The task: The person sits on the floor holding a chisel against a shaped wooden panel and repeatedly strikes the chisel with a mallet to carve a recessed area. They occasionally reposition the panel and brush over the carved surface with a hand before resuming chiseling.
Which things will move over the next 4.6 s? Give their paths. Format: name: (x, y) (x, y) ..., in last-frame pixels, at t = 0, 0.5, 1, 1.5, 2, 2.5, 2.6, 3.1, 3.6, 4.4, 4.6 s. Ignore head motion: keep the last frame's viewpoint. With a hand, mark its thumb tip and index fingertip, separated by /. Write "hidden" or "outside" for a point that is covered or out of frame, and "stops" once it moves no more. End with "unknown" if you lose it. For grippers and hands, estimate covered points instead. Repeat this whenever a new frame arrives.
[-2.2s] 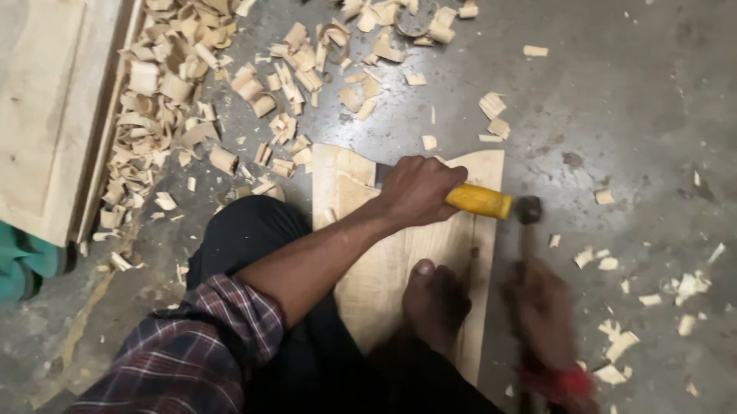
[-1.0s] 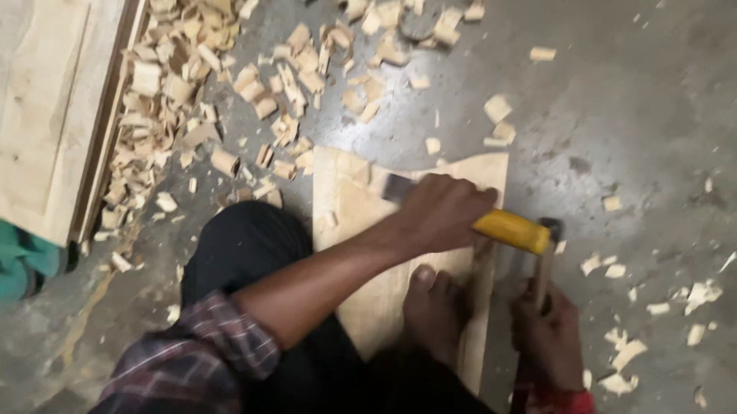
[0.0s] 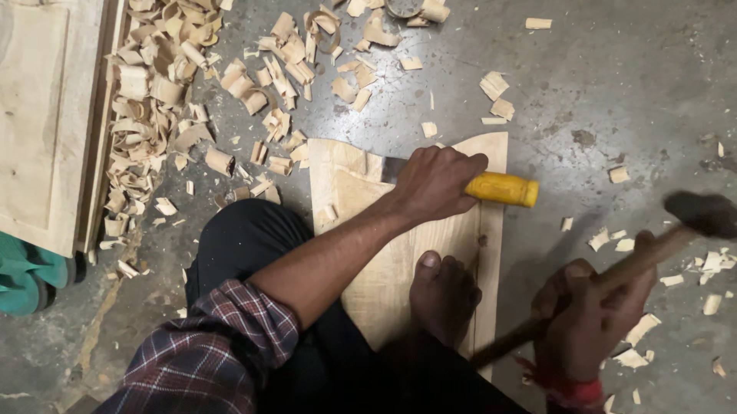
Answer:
yellow-handled chisel: (466, 183) (464, 183) (460, 182) (457, 181) (456, 177) (447, 179) (446, 178) (444, 177) (439, 175) (471, 199) (466, 185)
wooden-handled hammer: (599, 287) (551, 288) (540, 275) (597, 291) (616, 293) (510, 272) (558, 275) (544, 279) (552, 272) (573, 271) (534, 281)
left hand: (468, 192)/(469, 177) (467, 192)/(465, 179) (465, 192)/(462, 178) (464, 188)/(460, 177) (461, 188)/(459, 175) (455, 188)/(451, 176) (454, 188)/(450, 175) (450, 186)/(447, 174) (445, 185)/(443, 172) (470, 210)/(477, 186) (472, 197)/(472, 175)
right hand: (562, 269)/(609, 231) (564, 276)/(603, 250) (544, 274)/(577, 238) (558, 273)/(579, 253) (588, 279)/(655, 242) (519, 276)/(558, 228) (522, 278)/(558, 223) (528, 271)/(567, 233) (509, 272)/(540, 221) (552, 241)/(553, 245) (541, 243)/(536, 255)

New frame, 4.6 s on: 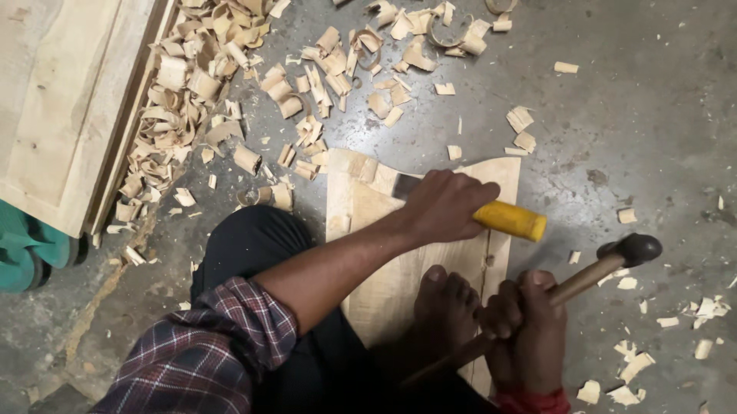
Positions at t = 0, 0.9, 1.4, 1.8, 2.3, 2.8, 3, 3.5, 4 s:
yellow-handled chisel: (474, 209) (469, 210) (466, 207) (463, 208) (451, 200) (467, 209) (467, 205) (458, 202) (460, 200)
wooden-handled hammer: (536, 310) (500, 304) (544, 305) (535, 305) (477, 298) (491, 300) (526, 304) (493, 289) (478, 287)
left hand: (480, 222)/(482, 201) (475, 222)/(475, 204) (467, 221)/(471, 203) (465, 217)/(468, 201) (459, 210)/(460, 194) (471, 217)/(473, 201) (471, 214)/(471, 199) (469, 211)/(466, 197) (464, 211)/(465, 194)
right hand: (545, 274)/(539, 285) (501, 283)/(494, 312) (516, 276)/(506, 306) (497, 273)/(496, 308) (467, 281)/(459, 297) (497, 282)/(497, 306) (490, 281)/(493, 307) (474, 275)/(476, 299) (473, 271)/(477, 303)

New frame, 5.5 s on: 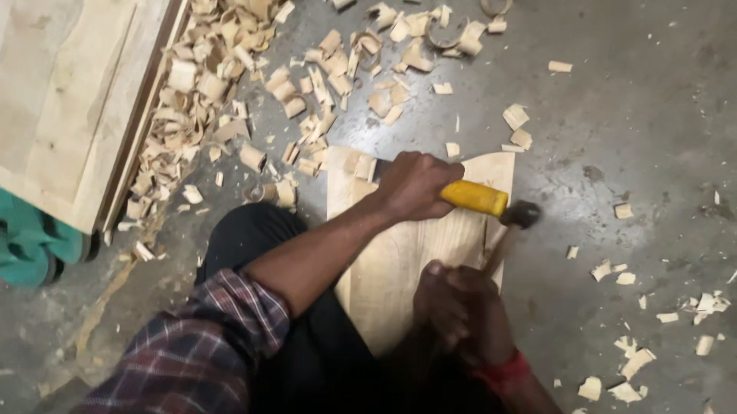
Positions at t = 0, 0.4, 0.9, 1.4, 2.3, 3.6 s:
yellow-handled chisel: (444, 190) (443, 183) (437, 180) (432, 176) (452, 184) (440, 171)
wooden-handled hammer: (478, 287) (482, 274) (490, 271) (476, 275) (495, 278) (480, 264)
left hand: (446, 201)/(448, 185) (448, 194)/(450, 177) (443, 190)/(444, 176) (439, 186)/(439, 173) (458, 194)/(458, 177) (448, 180)/(449, 166)
right hand: (458, 264)/(449, 284) (462, 255)/(469, 280) (456, 246)/(467, 275) (450, 252)/(460, 274) (468, 257)/(475, 278) (465, 246)/(464, 268)

